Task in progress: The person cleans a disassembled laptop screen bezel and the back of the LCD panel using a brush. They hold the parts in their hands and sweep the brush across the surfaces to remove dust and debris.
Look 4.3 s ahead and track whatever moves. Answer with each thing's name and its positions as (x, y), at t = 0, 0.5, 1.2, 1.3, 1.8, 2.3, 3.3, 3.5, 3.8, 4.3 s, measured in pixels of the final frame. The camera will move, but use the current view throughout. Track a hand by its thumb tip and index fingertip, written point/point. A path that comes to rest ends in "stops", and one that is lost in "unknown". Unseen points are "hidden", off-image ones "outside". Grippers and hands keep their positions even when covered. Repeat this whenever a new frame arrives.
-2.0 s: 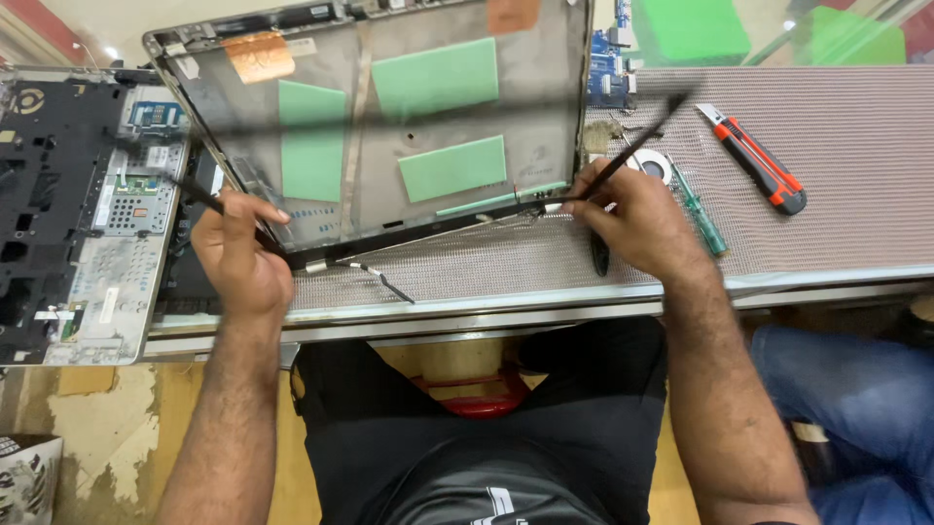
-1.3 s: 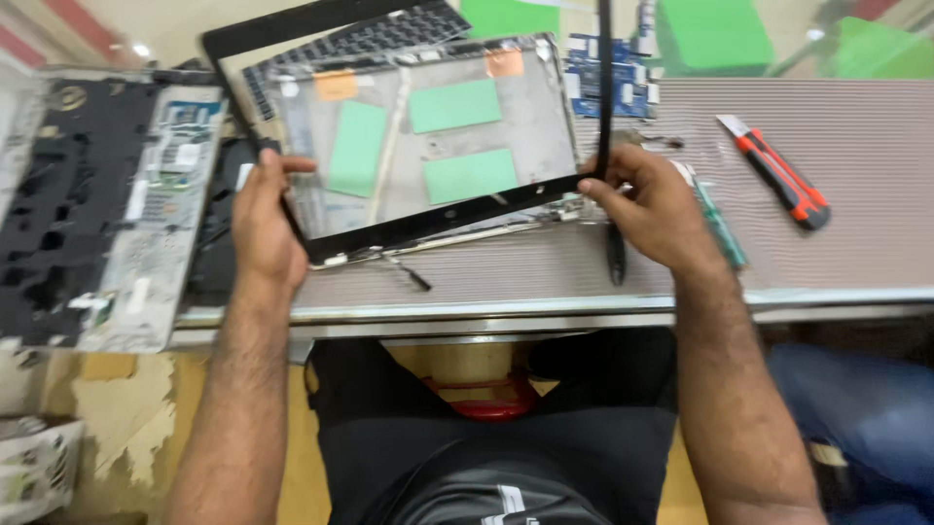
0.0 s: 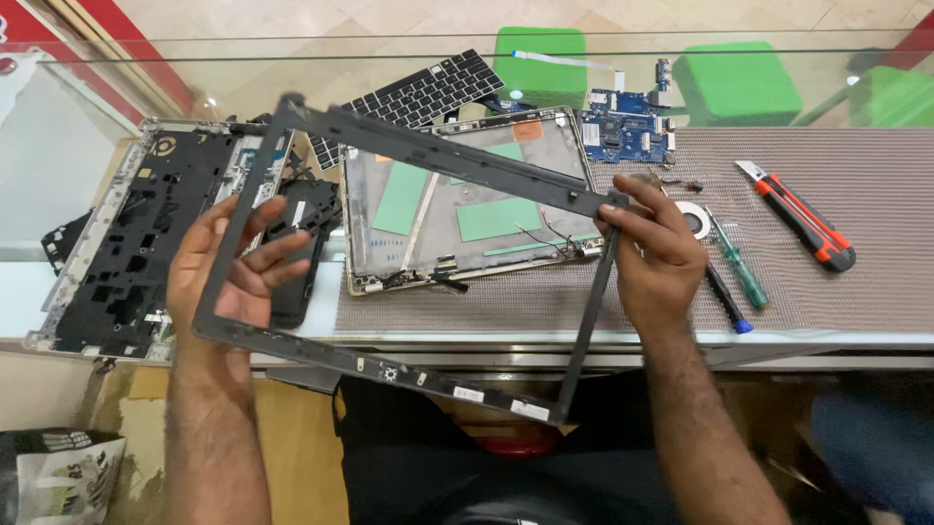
black laptop screen bezel: (416, 265) (357, 330) (479, 354) (478, 345) (489, 345) (497, 348) (472, 333) (431, 338) (434, 360) (432, 364)
black-handled paintbrush: (621, 274) (621, 274) (665, 249) (669, 280) (638, 334) (602, 322) (594, 265) (558, 268) (527, 249) (492, 301)
left hand: (218, 237)/(236, 205) (196, 338)/(216, 303) (441, 330)/(468, 305) (456, 314)/(478, 294) (475, 272)/(474, 263) (531, 258)/(519, 253) (515, 241)/(514, 251) (485, 227)/(475, 228) (480, 236)/(464, 230) (482, 242)/(462, 233)
right hand: (600, 225)/(606, 215) (584, 300)/(581, 271) (714, 304)/(697, 286) (737, 342)/(709, 314) (656, 361)/(673, 338) (615, 337)/(616, 327) (629, 290)/(622, 274) (590, 286)/(584, 274) (553, 243)/(543, 249) (524, 312)/(524, 313)

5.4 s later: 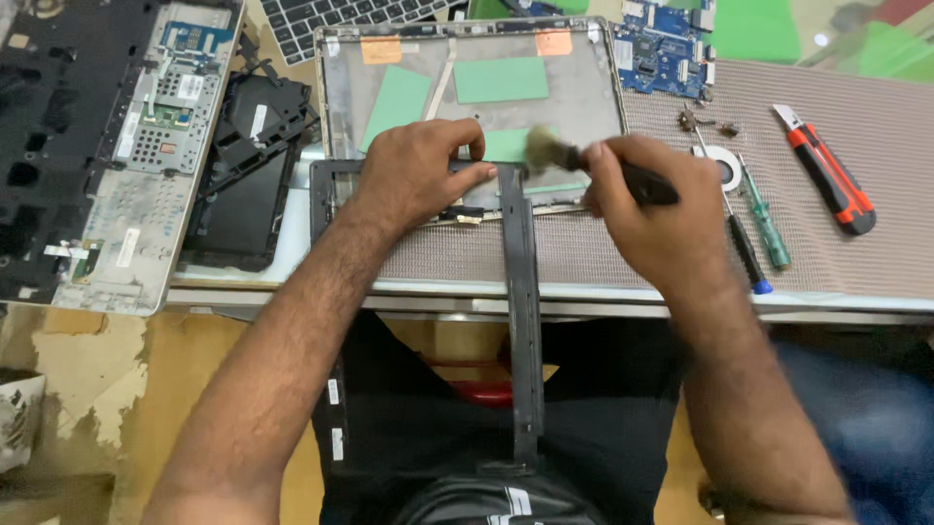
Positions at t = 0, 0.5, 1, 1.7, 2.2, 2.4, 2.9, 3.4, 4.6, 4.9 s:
black laptop screen bezel: (426, 316) (426, 316) (424, 314) (423, 312) (434, 308) (430, 314) (412, 186) (423, 203) stops
black-handled paintbrush: (598, 166) (566, 194) (582, 277) (612, 423) (607, 456) (707, 360) (727, 298) (581, 234) (625, 410) (647, 366)
left hand: (498, 182)/(474, 167) (496, 179)/(475, 166) (500, 176)/(473, 171) (500, 176)/(472, 169) (501, 176)/(475, 171) (500, 172)/(475, 170) (459, 14)/outside (515, 183)/(526, 142) (513, 182)/(520, 136) (511, 181)/(519, 134)
right hand: (591, 161)/(580, 174) (564, 199)/(550, 209) (576, 286)/(576, 297) (594, 441)/(619, 459) (583, 469)/(586, 480) (738, 376)/(689, 361) (760, 311)/(722, 294) (570, 246)/(561, 229) (613, 407)/(631, 445) (642, 370)/(626, 382)

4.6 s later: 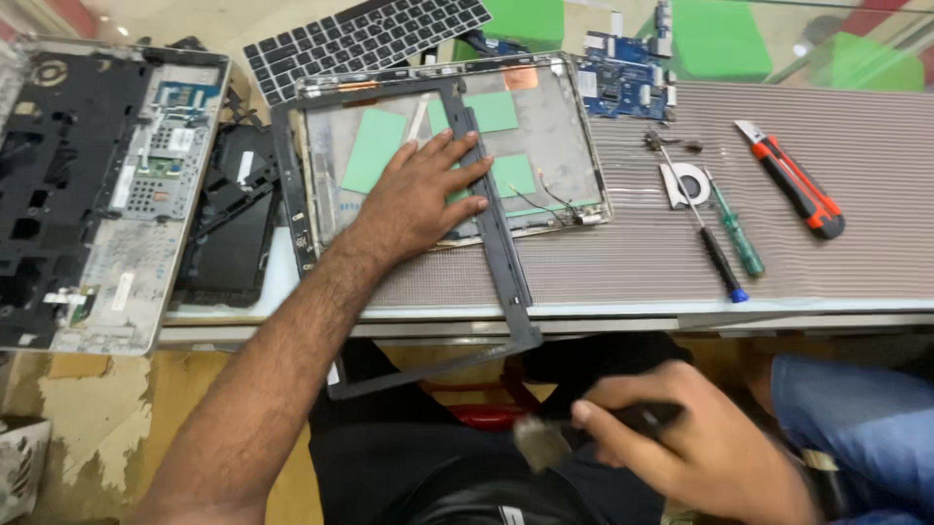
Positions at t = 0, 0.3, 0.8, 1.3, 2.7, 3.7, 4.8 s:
black laptop screen bezel: (401, 236) (399, 231) (399, 231) (399, 231) (421, 254) (386, 311) (383, 310)
black-handled paintbrush: (595, 426) (613, 381) (616, 374) (632, 320) (715, 345) (595, 211) (619, 302)
left hand: (486, 209)/(492, 166) (485, 208)/(491, 164) (485, 209)/(491, 165) (487, 205)/(493, 161) (450, 196)/(457, 171) (487, 205)/(497, 191) (483, 206)/(495, 191)
right hand: (581, 423)/(605, 461) (607, 385)/(596, 398) (606, 366)/(617, 421) (623, 311)/(605, 316) (745, 346)/(707, 338) (590, 214)/(576, 208) (611, 302)/(602, 317)

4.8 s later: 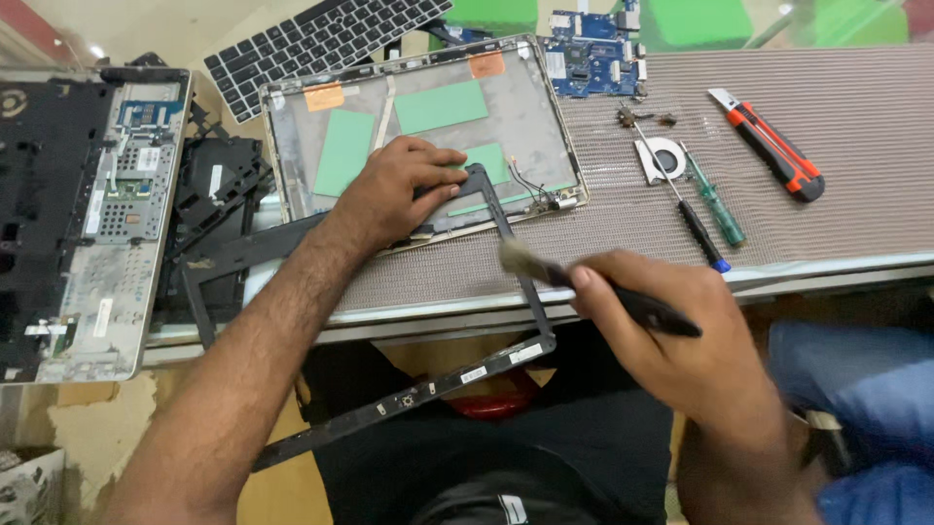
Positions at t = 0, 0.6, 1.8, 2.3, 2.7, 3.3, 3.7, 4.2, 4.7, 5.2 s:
black laptop screen bezel: (368, 314) (369, 310) (363, 318) (386, 298) (386, 285) (387, 303) stops
black-handled paintbrush: (591, 287) (612, 364) (683, 372) (674, 327) (633, 272) (526, 207) (500, 227) (519, 290) (536, 348) (615, 433)
left hand: (457, 201)/(468, 184) (458, 200)/(468, 183) (452, 195)/(465, 178) (345, 144)/(341, 124) (260, 187)/(249, 147) (426, 172)/(443, 150) stops
right hand: (582, 288)/(576, 304) (596, 370)/(609, 393) (685, 368)/(651, 378) (687, 324)/(650, 324) (643, 267)/(614, 265) (522, 208)/(505, 203) (492, 224)/(491, 233) (508, 290)/(534, 328) (518, 360)/(542, 389) (589, 447)/(576, 447)

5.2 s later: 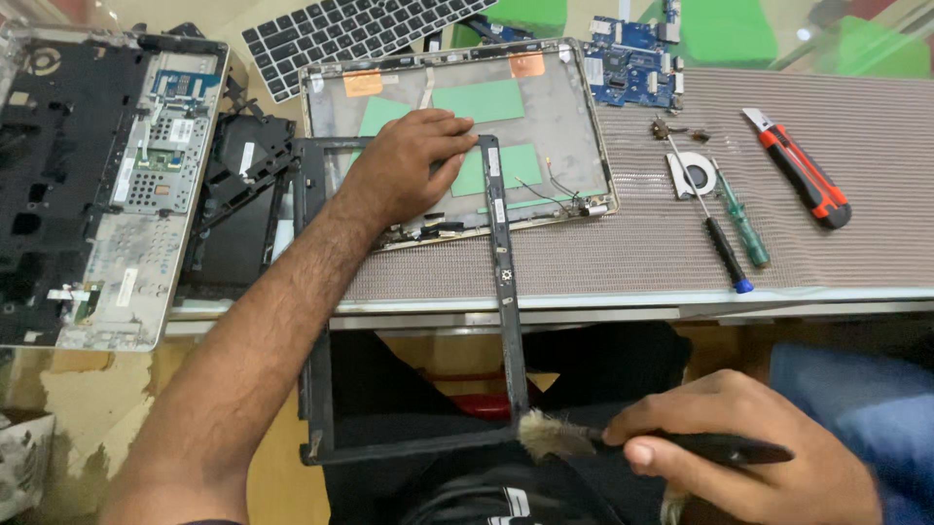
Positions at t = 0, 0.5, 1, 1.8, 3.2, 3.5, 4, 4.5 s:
black laptop screen bezel: (412, 295) (392, 248) (373, 243) (371, 242) (387, 281) (374, 280) (378, 304) (157, 332)
black-handled paintbrush: (649, 443) (686, 336) (583, 314) (660, 364) (611, 407) (637, 449) (697, 339) (724, 329)
left hand: (462, 167)/(480, 148) (398, 98)/(405, 89) (483, 219)/(469, 141) (440, 200)/(460, 169) (403, 203)/(412, 179) (399, 196)/(408, 181) (325, 274)/(366, 255) outside
right hand: (626, 456)/(606, 454) (696, 335)/(659, 327) (576, 313)/(579, 353) (660, 372)/(629, 361) (593, 417)/(615, 448) (626, 440)/(609, 464) (729, 337)/(687, 323) (763, 340)/(718, 315)

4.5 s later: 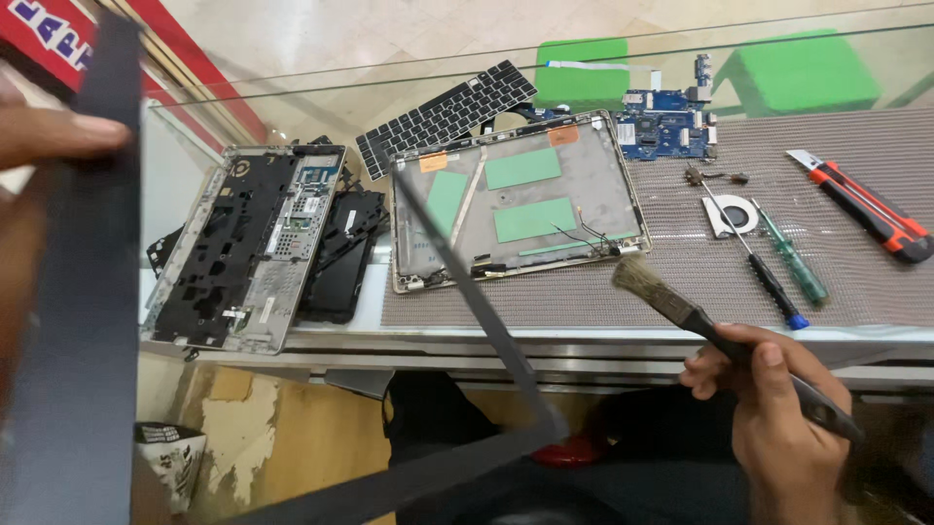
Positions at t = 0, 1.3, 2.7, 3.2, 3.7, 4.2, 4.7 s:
black laptop screen bezel: (270, 314) (455, 290) (357, 249) (210, 255) (217, 240) stops
silver laptop lid with green pads: (515, 200) (515, 200) (515, 200) (515, 200) (515, 200) (503, 204) (489, 197)
black-handled paintbrush: (730, 347) (530, 426) (664, 283) (674, 291) (726, 297) (710, 295) (712, 294)
left hand: (69, 158)/(110, 138) (362, 271)/(377, 241) (234, 258)/(232, 216) (115, 244)/(131, 222) (281, 220)/(291, 207) (388, 196)/(369, 173) (366, 140)/(366, 132)
right hand: (765, 355)/(726, 336) (520, 437)/(515, 444) (702, 293)/(672, 276) (701, 297)/(679, 289) (786, 316)/(744, 303) (751, 309)/(719, 296) (751, 311)/(718, 297)

